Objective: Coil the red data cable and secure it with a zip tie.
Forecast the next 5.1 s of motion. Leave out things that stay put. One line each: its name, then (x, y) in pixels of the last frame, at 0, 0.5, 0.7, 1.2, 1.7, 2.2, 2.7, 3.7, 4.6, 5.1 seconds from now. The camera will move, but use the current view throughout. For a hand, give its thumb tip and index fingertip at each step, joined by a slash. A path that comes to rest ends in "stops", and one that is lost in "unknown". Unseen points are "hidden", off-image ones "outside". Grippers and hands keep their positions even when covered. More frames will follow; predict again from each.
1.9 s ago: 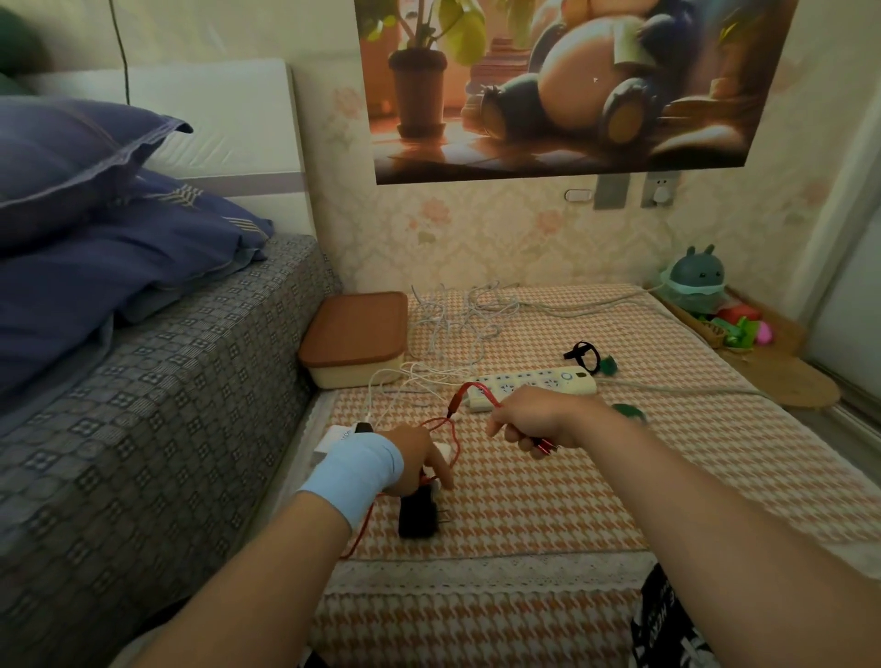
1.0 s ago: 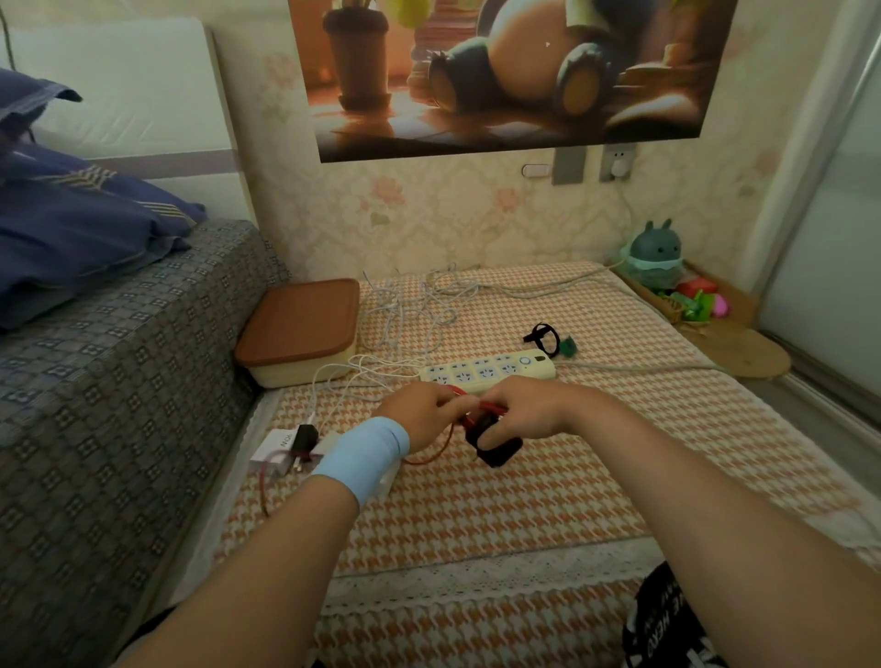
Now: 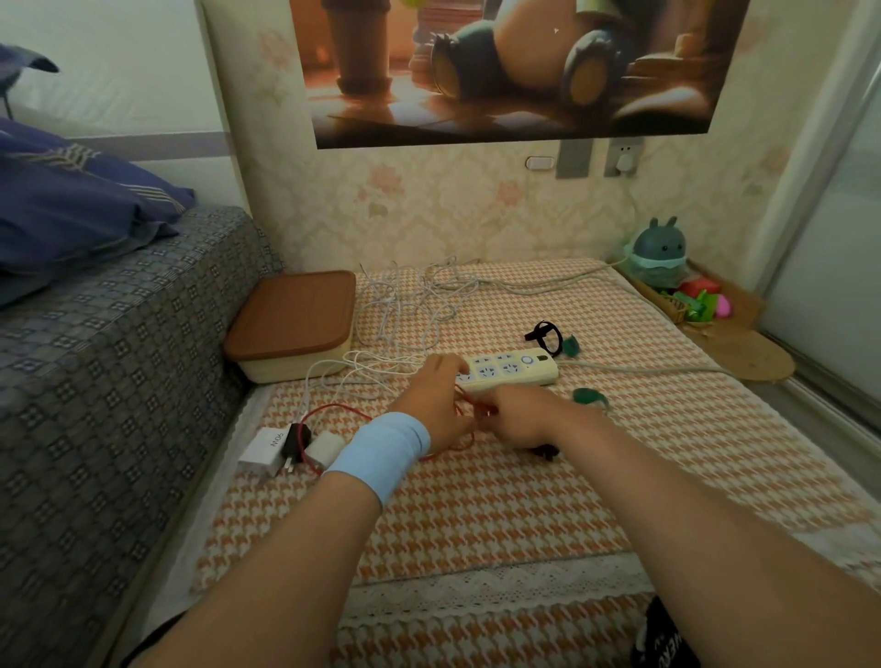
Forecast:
red cable with black adapter: (468, 406) (498, 348) (495, 327) (489, 366) (487, 339) (453, 355) (460, 372) (463, 388) (480, 381) (460, 353)
left hand: (479, 417)/(470, 370) (503, 380)/(479, 354) (508, 379)/(497, 375) (510, 417)/(466, 294) (463, 360)/(455, 388) (375, 284)/(386, 298) (374, 293)/(380, 329) (363, 328)/(346, 361) (470, 397)/(466, 412) (432, 323)/(441, 347)
right hand: (475, 419)/(482, 427) (505, 356)/(503, 367) (511, 322)/(499, 329) (511, 375)/(491, 391) (534, 345)/(528, 354) (433, 368)/(430, 374) (468, 425)/(471, 443) (490, 410)/(478, 428) (501, 386)/(490, 405) (472, 376)/(480, 394)

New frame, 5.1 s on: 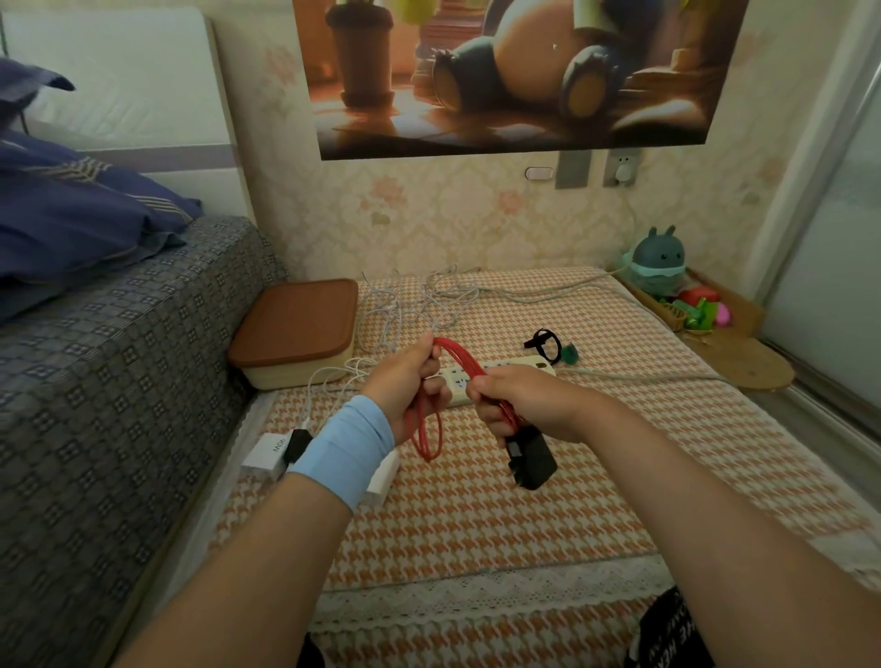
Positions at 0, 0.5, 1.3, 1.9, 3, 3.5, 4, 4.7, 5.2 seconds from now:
red cable with black adapter: (458, 361) (465, 384) (467, 372) (458, 389) (496, 375) (448, 365) (438, 372) (453, 387) (459, 380)
green strap tie: hidden (588, 402) (588, 402) hidden (582, 400) (545, 381) (497, 357) (458, 364) (446, 358)
left hand: (431, 331)/(440, 355) (453, 331)/(478, 346) (461, 350)/(487, 375) (472, 380)/(472, 393) (498, 363)/(509, 382) (451, 350)/(466, 358) (439, 363)/(460, 373) (467, 367)/(466, 380) (467, 363)/(469, 378)
right hand: (470, 383)/(477, 401) (434, 425)/(447, 432) (452, 390)/(463, 407) (492, 331)/(486, 341) (584, 406)/(574, 402) (521, 378)/(498, 357) (497, 351)/(501, 367) (461, 367)/(456, 358) (463, 364)/(472, 367)

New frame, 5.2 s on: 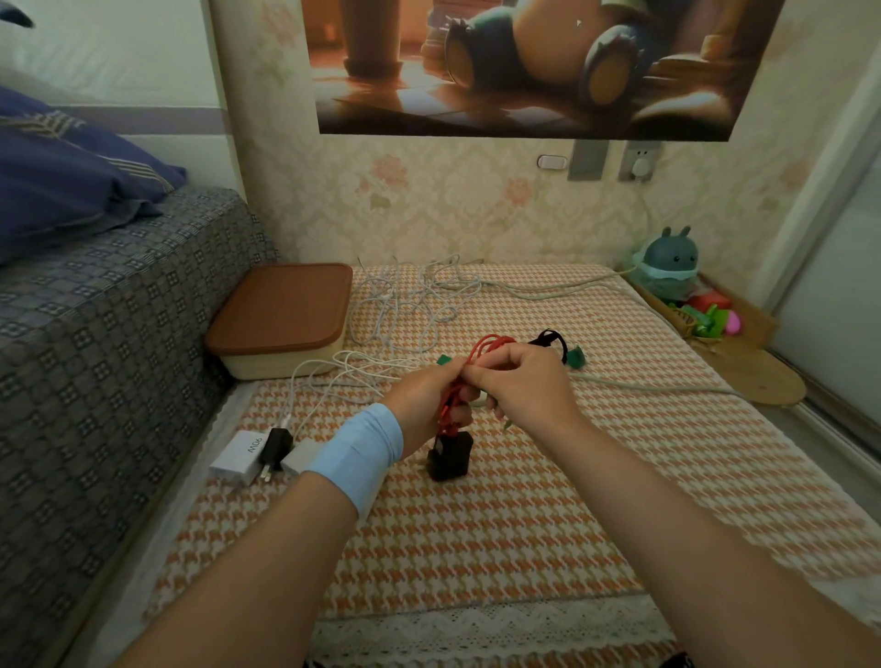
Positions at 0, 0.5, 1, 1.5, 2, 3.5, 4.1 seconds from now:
red cable with black adapter: (458, 386) (460, 373) (476, 406) (482, 424) (473, 427) (440, 413) (444, 408)
green strap tie: (447, 362) (470, 380) (469, 406) (474, 414) (482, 414) (463, 396) (459, 395)
left hand: (468, 366)/(470, 384) (449, 354)/(451, 375) (471, 386)/(471, 410) (479, 400)/(471, 424) (477, 402)/(464, 428) (450, 382)/(456, 401) (450, 381)/(454, 395)
right hand: (464, 368)/(475, 372) (471, 392)/(475, 396) (495, 416)/(482, 413) (483, 397)/(480, 391) (484, 382)/(484, 385) (469, 405)/(474, 395) (454, 409)/(462, 399)

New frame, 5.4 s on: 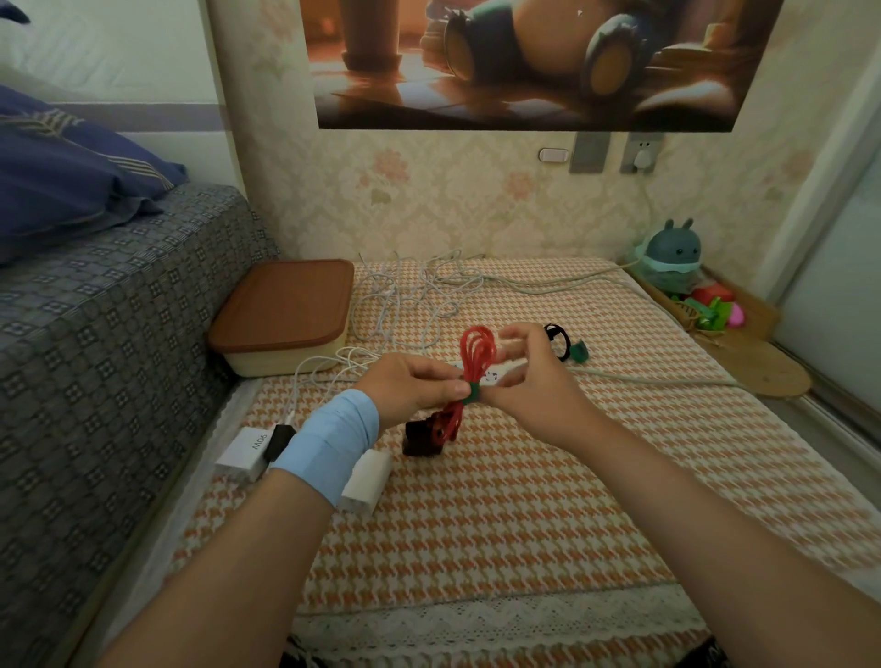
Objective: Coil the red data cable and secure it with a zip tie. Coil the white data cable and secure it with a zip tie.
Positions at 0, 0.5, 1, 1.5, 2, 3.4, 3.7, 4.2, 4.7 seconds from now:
red cable with black adapter: (467, 388) (474, 377) (493, 410) (488, 429) (583, 446) (669, 462) stops
green strap tie: (472, 393) (478, 373) (484, 396) (461, 421) (547, 448) (639, 463) stops
white data cable: (425, 299) (425, 299) (425, 299) (425, 299) (425, 299) (425, 299) (425, 299) (428, 338) (418, 359)
large white charger: (366, 482) (366, 482) (366, 482) (366, 482) (366, 482) (366, 482) (364, 501) (349, 488) (341, 472)
left hand: (469, 385)/(468, 375) (465, 366)/(467, 366) (473, 402)/(485, 372) (448, 414)/(450, 417) (545, 458)/(547, 435) (394, 460)/(371, 412) (394, 468)/(396, 450) (429, 388)/(423, 402) (346, 360)/(360, 373)
right hand: (462, 388)/(492, 339) (471, 377)/(460, 371) (469, 403)/(469, 417) (509, 465)/(509, 441) (599, 463)/(586, 439) (424, 446)/(396, 412) (429, 428)/(407, 398) (415, 403)/(425, 401) (408, 385)/(410, 408)

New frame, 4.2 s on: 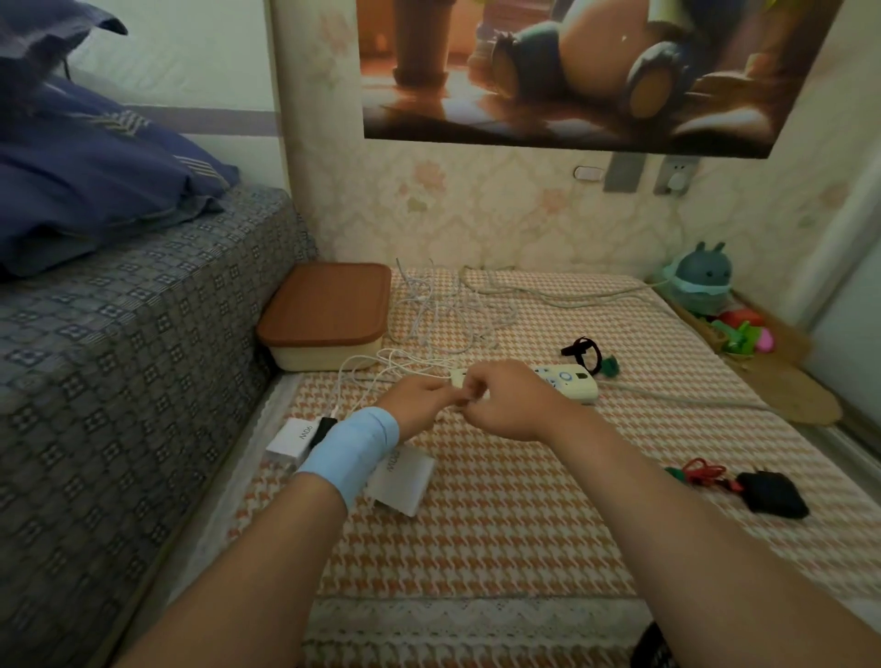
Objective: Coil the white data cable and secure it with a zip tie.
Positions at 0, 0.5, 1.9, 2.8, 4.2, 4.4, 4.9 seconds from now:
white data cable: (461, 344) (450, 363) (513, 417) (485, 396) (491, 403) (489, 394) (486, 354)
large white charger: (402, 479) (394, 465) (384, 480) stops
left hand: (475, 390)/(465, 404) (395, 359)/(408, 372) (487, 339)/(493, 354) (473, 308)/(469, 337) (453, 346)/(464, 370) (445, 323)/(456, 347) (354, 293)/(369, 313)
right hand: (459, 404)/(468, 403) (455, 386)/(456, 409) (488, 350)/(475, 362) (473, 346)/(452, 355) (505, 399)/(463, 350) (460, 375)/(461, 399) (503, 360)/(490, 385)

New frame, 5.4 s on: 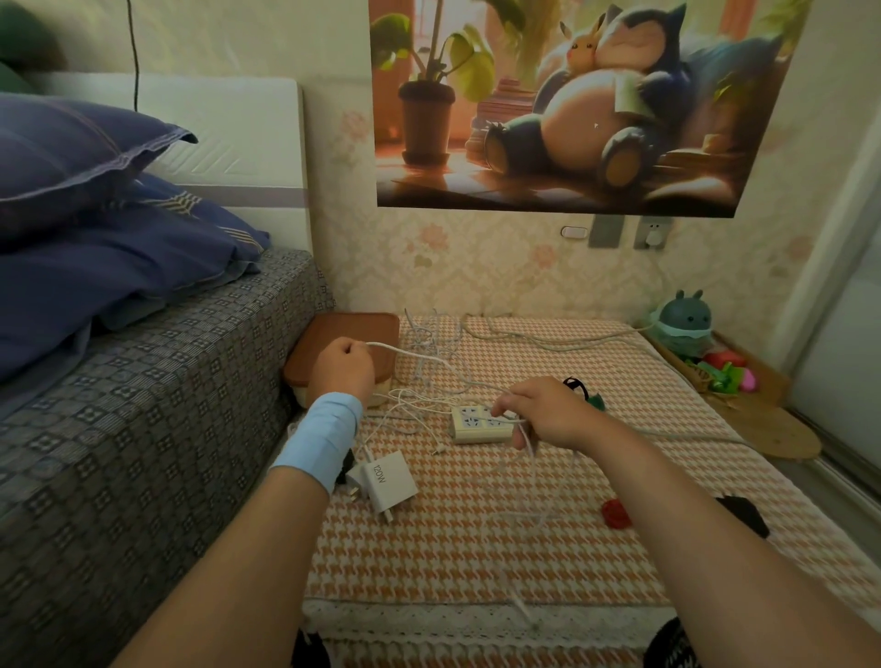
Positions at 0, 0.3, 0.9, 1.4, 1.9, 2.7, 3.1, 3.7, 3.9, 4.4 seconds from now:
white data cable: (489, 394) (480, 410) (512, 486) (538, 460) (494, 437) (499, 407) (484, 418) (475, 401) (478, 401) (486, 415)
left hand: (353, 347)/(369, 360) (331, 331)/(350, 343) (509, 401)/(509, 374) (472, 380)/(443, 416) (349, 343)/(347, 371) (452, 373)/(434, 404) (454, 342)/(441, 385) (388, 317)/(395, 360) (365, 318)/(380, 351) (419, 368)/(438, 337)
right hand: (504, 395)/(495, 417) (512, 445)/(513, 458) (484, 396)/(476, 417) (533, 395)/(538, 418) (518, 426)/(529, 458) (527, 393)/(511, 409) (543, 424)/(498, 386) (502, 448)/(521, 470) (543, 449)/(555, 462) (500, 398)/(498, 407)

